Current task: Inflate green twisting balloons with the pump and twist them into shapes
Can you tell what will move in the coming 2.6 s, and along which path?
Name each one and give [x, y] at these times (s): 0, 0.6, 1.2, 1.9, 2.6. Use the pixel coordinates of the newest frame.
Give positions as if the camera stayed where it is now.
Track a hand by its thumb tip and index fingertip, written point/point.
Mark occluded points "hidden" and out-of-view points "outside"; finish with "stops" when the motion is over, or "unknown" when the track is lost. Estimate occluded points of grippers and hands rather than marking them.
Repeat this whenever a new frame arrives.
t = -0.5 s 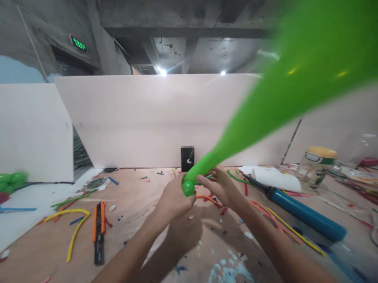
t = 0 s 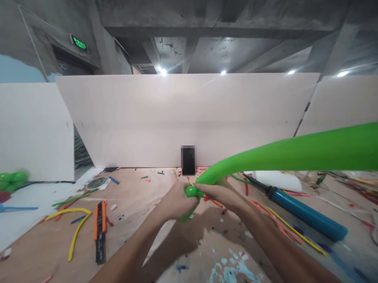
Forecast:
long green twisting balloon: [248, 160] [227, 161] [208, 173] [230, 167] [217, 167]
left hand: [196, 201]/[199, 201] [198, 209]/[208, 209] [196, 188]/[213, 201] [193, 195]/[208, 186] [215, 195]/[218, 193]
right hand: [197, 186]/[202, 193] [205, 197]/[198, 179] [214, 196]/[199, 178] [227, 178]/[225, 160] [214, 185]/[210, 168]

